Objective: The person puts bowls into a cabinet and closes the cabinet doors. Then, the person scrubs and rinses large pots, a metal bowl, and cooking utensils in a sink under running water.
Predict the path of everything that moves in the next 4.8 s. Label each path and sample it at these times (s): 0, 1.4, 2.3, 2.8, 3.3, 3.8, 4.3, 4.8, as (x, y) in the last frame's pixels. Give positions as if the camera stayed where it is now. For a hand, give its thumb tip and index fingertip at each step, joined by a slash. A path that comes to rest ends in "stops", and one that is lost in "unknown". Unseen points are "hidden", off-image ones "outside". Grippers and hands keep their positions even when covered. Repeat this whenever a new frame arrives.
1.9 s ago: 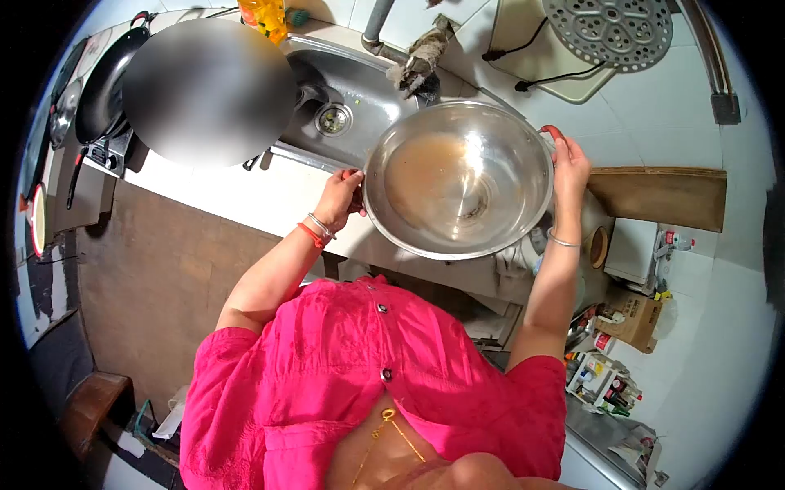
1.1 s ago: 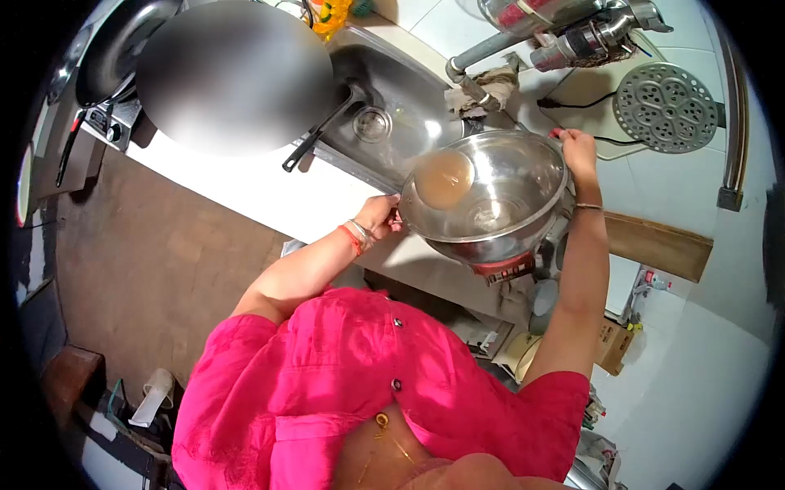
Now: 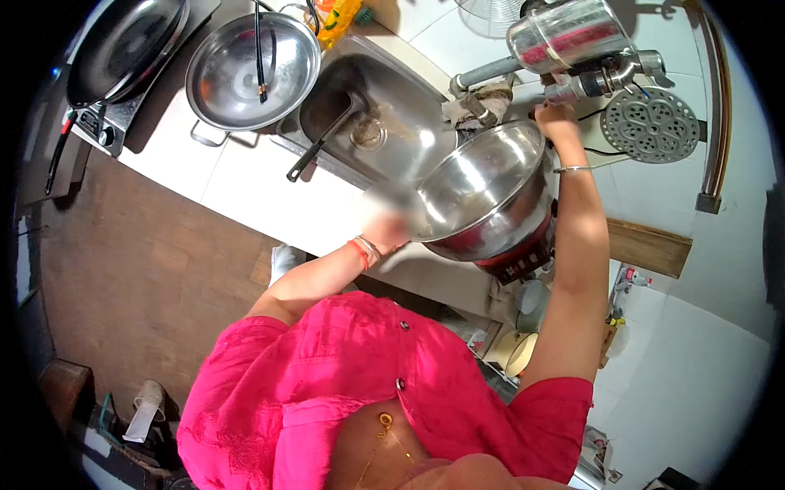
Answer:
large steel basin: (482, 190) (521, 247) (534, 255) stops
two-handled steel pot: (253, 71) (253, 71) (253, 71) (254, 70) (290, 72) (408, 128) (423, 123) (375, 125)
pair of black chopsticks: (259, 54) (259, 54) (259, 54) (259, 54) (273, 47) (390, 93) (403, 93) (357, 101)
left hand: (411, 219)/(414, 217) (490, 228)/(487, 207) (250, 111)/(223, 92) (210, 105)/(213, 109) (233, 129)/(244, 124) (352, 176)/(358, 170) (374, 169)/(380, 166) (340, 171)/(346, 165)
right hand: (541, 107)/(544, 103) (564, 269)/(565, 262) (545, 292)/(550, 280) (463, 199)/(463, 188) (535, 214)/(530, 200) (668, 78)/(675, 76) (670, 85)/(668, 67) (452, 168)/(447, 159)

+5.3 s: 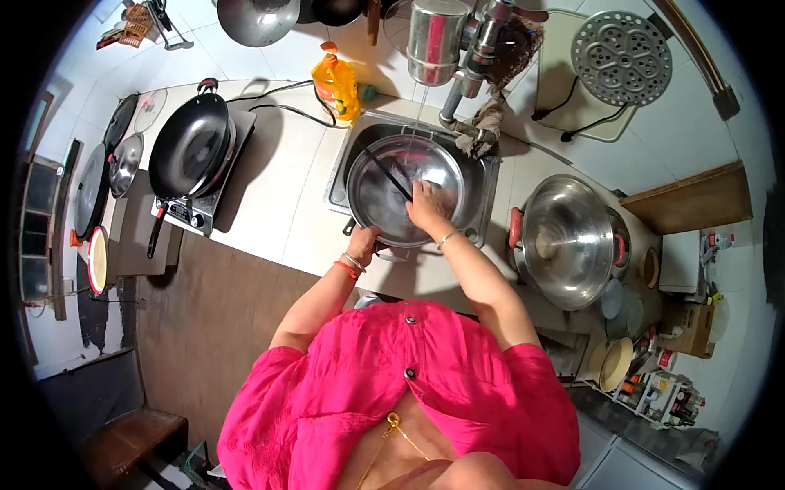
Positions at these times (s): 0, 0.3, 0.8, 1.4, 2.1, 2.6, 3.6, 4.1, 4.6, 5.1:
two-handled steel pot: (405, 190) (403, 185) (397, 180) (419, 182) (401, 182) (396, 178) (402, 166) (394, 180) (396, 183) (393, 171)
pair of black chopsticks: (388, 173) (365, 202) (374, 188) (409, 158) (414, 149) (424, 157) (434, 129) (429, 147) (425, 128) (462, 127)
left hand: (380, 228)/(385, 228) (378, 220)/(382, 218) (370, 216)/(374, 217) (389, 219)/(389, 205) (373, 219)/(376, 216) (370, 211)/(373, 206) (371, 207)/(369, 200) (369, 219)/(370, 208) (369, 222)/(372, 213) (369, 211)/(372, 210)
right hand: (408, 202)/(415, 180) (383, 209)/(381, 197) (399, 205)/(404, 197) (409, 165)/(413, 164) (412, 118)/(408, 135) (417, 141)/(412, 146) (416, 119)/(416, 121) (407, 146)/(412, 153) (412, 118)/(412, 132) (459, 116)/(444, 128)

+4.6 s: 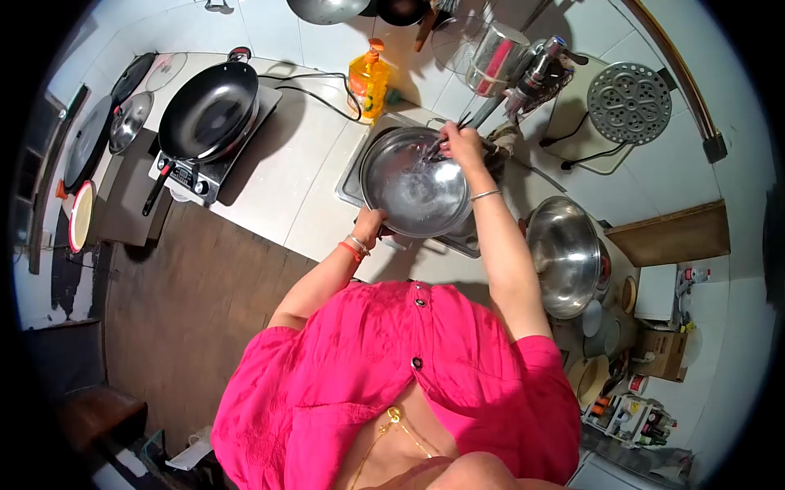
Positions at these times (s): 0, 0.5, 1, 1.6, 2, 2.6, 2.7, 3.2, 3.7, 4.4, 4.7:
two-handled steel pot: (416, 181) (412, 170) (414, 168) (419, 166) (417, 175) (429, 174) (426, 170) (389, 169) (311, 174) (292, 175) (294, 171)
pair of black chopsticks: (449, 136) (491, 140) (573, 119) (587, 94) (594, 94) (581, 72) (570, 66) (582, 109) (483, 188) (445, 201) (422, 213)
left hand: (386, 213)/(388, 206) (385, 204)/(387, 204) (389, 201)/(395, 204) (388, 199)/(391, 195) (391, 203)/(393, 208) (402, 210)/(406, 214) (399, 209)/(400, 207) (364, 208)/(368, 203) (294, 214)/(300, 216) (267, 221)/(286, 224) (333, 232)/(327, 230)
right hand: (446, 124)/(442, 136) (498, 126)/(482, 135) (588, 100)/(573, 91) (588, 65)/(577, 55) (587, 72)/(581, 67) (571, 70)/(566, 63) (562, 65)/(559, 59) (573, 101)/(563, 86) (493, 165)/(483, 170) (473, 192)/(456, 192) (447, 201)/(431, 203)

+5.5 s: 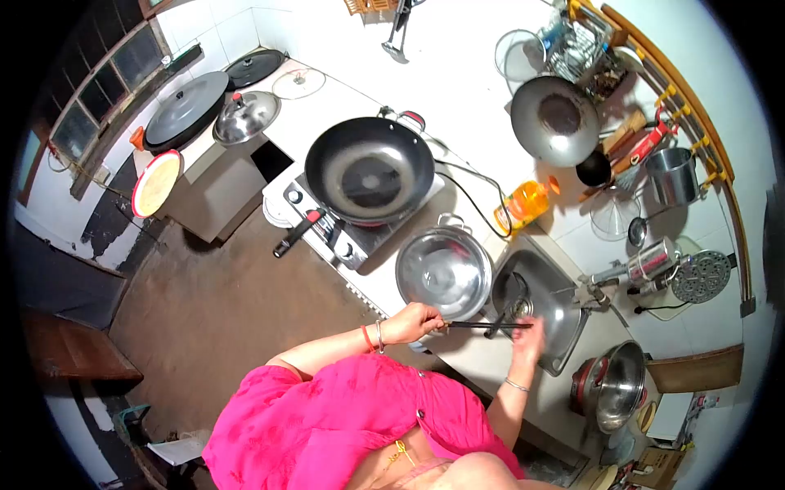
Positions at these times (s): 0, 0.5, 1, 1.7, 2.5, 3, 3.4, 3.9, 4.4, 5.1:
pair of black chopsticks: (483, 325) (434, 284) outside outside hidden hidden hidden hidden hidden hidden
dark ladle: (504, 311) (504, 311) (504, 311) (504, 311) (504, 311) (504, 311) (504, 311) (520, 309) (551, 311) (575, 323)
left hand: (441, 323)/(441, 324) (427, 292)/(429, 284) (237, 198)/(242, 197) (237, 193)/(240, 195) (330, 193)/(334, 193) (444, 353)/(450, 356) (440, 326)/(447, 330) (448, 302)/(453, 306) (536, 332)/(536, 341) (556, 351)/(554, 348)
right hand: (545, 317)/(530, 316) (435, 293)/(439, 287) outside outside unknown

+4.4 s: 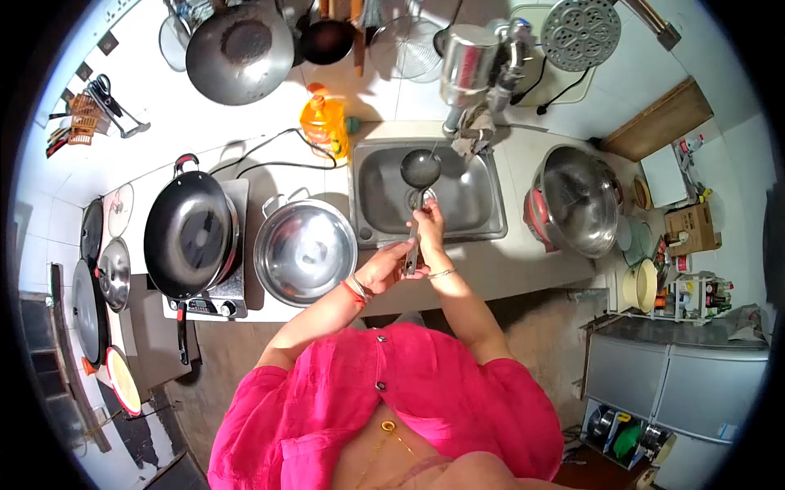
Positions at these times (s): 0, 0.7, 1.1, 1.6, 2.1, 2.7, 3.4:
dark ladle: (418, 202) (443, 199) (444, 198) (433, 204) (415, 203) (430, 202) (433, 190)
left hand: (411, 242)/(421, 248) (447, 243)/(444, 242) (449, 239)/(446, 239) (439, 244)/(436, 243) (426, 249)/(423, 250) (433, 243)/(430, 245) (446, 227)/(448, 233)
right hand: (415, 211)/(425, 198) (516, 41)/(525, 22) (551, 36)/(533, 25) (558, 102)/(570, 86) (418, 201)/(410, 191) (436, 194)/(435, 184) (434, 169)/(434, 168)

